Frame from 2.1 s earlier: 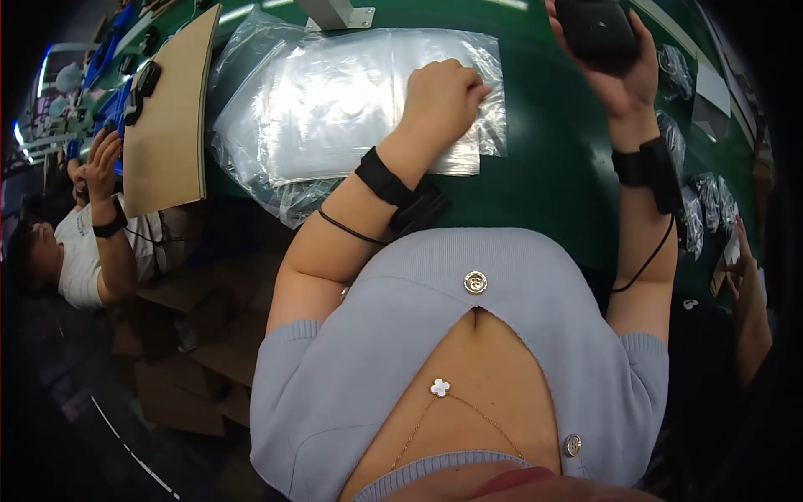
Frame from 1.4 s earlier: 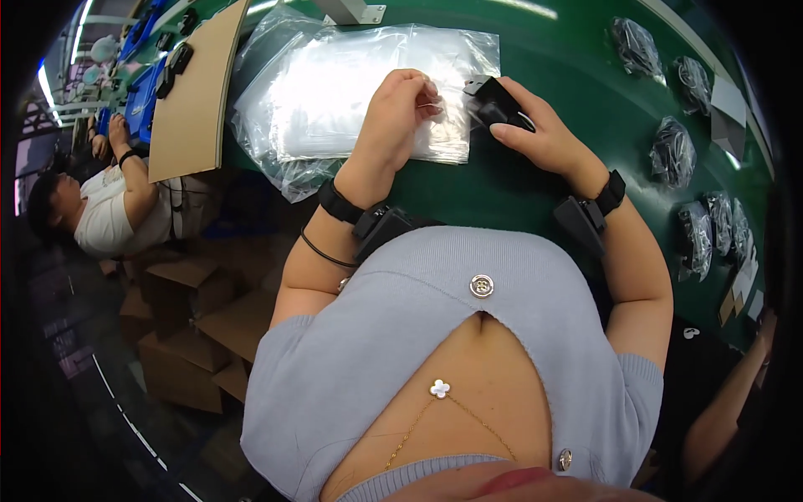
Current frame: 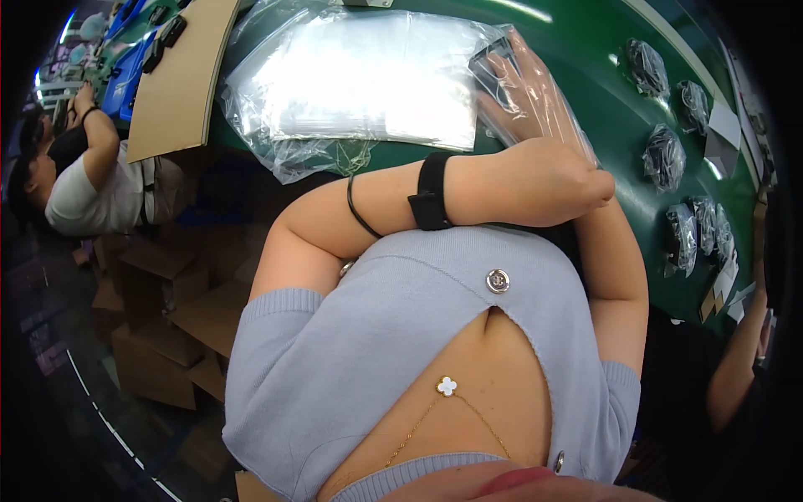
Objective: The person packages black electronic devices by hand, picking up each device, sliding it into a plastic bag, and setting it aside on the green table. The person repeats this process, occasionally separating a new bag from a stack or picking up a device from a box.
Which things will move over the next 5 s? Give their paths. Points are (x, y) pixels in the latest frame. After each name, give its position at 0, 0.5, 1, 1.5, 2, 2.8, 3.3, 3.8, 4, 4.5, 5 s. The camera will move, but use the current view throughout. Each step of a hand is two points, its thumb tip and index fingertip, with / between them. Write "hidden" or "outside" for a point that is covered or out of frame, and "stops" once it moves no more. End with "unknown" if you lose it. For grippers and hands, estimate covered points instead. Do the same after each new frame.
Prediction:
black electronic device: (494, 70) (518, 71) (531, 55) (540, 69) (511, 120) (522, 81) (638, 52) stops
clear plastic bag: (533, 103) (545, 95) (547, 68) (574, 94) (552, 120) (525, 76) (638, 52) stops
black electronic device: hidden hidden outside outside outside outside outside outside outside outside (551, 11)
left hand: (582, 197)/(586, 184) (462, 85)/(460, 66) (461, 72)/(468, 53) (488, 103)/(501, 74) (492, 111)/(485, 98) (502, 80)/(498, 56) (553, 428)/(617, 458) (503, 391)/(566, 428) (494, 262)/(556, 282) (491, 105)/(479, 87) (519, 107)/(496, 93)
right hand: (493, 105)/(513, 46) (520, 85)/(531, 46) (609, 134)/(606, 108) (617, 164)/(635, 135) (626, 153)/(620, 157) (539, 97)/(529, 76) outside outside outside outside (576, 7)/(565, 9)

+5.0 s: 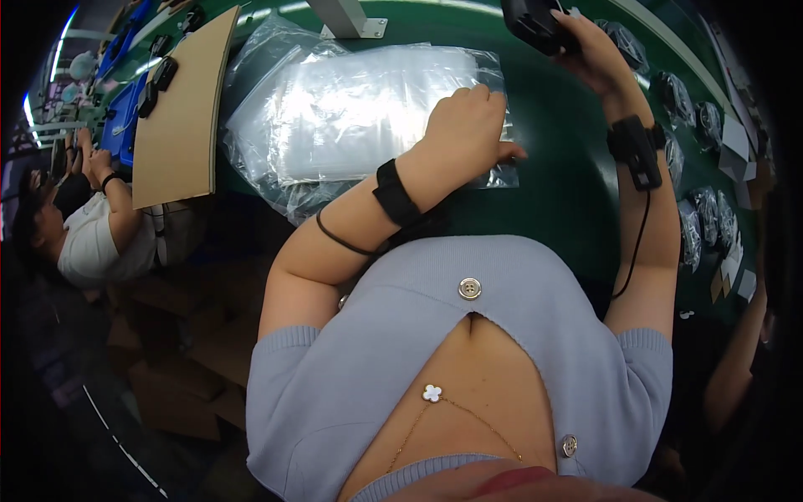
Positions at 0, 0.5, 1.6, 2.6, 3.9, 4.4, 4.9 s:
black electronic device: (533, 23) (559, 102) (520, 85) (470, 80) (497, 63) (505, 72) (506, 150)
clear plastic bag: (389, 113) (404, 111) (470, 59) (498, 91) (541, 91) (547, 103) (546, 147)
left hand: (514, 130)/(490, 119) (497, 127)/(491, 125) (499, 123)/(501, 121) (558, 144)/(563, 142) (447, 95)/(445, 90) (461, 115)/(468, 94) (513, 131)/(490, 107)
right hand: (557, 15)/(545, 17) (571, 98)/(544, 92) (544, 96)/(530, 81) (494, 99)/(498, 64) (610, 118)/(591, 106) (595, 167)/(606, 145) (593, 124)/(588, 134)

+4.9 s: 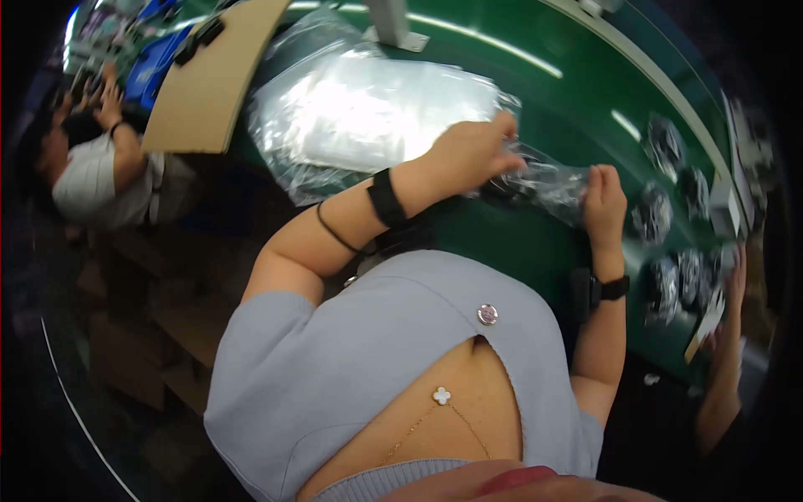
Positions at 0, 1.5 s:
black electronic device: (508, 179) (601, 108)
clear plastic bag: (546, 183) (598, 109)
left hand: (519, 161)/(502, 135) (514, 164)/(491, 123)
right hand: (594, 170)/(588, 179) (613, 111)/(600, 117)

